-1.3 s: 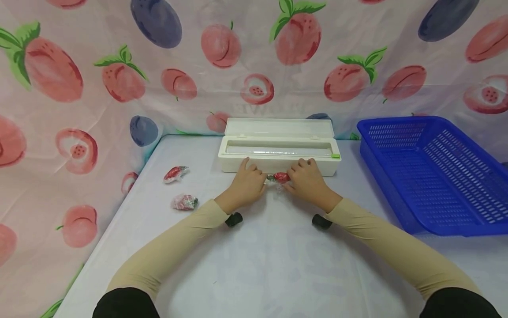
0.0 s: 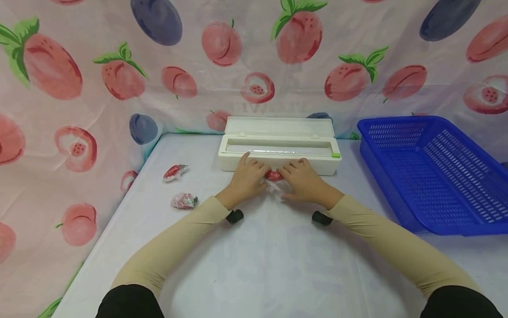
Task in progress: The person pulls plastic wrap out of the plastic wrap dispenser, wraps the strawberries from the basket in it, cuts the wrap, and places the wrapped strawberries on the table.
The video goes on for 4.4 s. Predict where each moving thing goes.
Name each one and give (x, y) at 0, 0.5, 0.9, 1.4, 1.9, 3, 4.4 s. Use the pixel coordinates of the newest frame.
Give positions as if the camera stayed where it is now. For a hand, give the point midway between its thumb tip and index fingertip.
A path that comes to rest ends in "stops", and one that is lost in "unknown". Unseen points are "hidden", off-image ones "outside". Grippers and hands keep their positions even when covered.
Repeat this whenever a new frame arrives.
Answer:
red strawberry in clear plastic wrap: (274, 176) (276, 179) (276, 178) (275, 178) (276, 177) (262, 178) (216, 187)
left hand: (269, 177) (276, 182) (273, 179) (271, 178) (268, 176) (258, 178) (213, 188)
right hand: (281, 183) (282, 179) (278, 183) (276, 177) (277, 177) (269, 182) (226, 185)

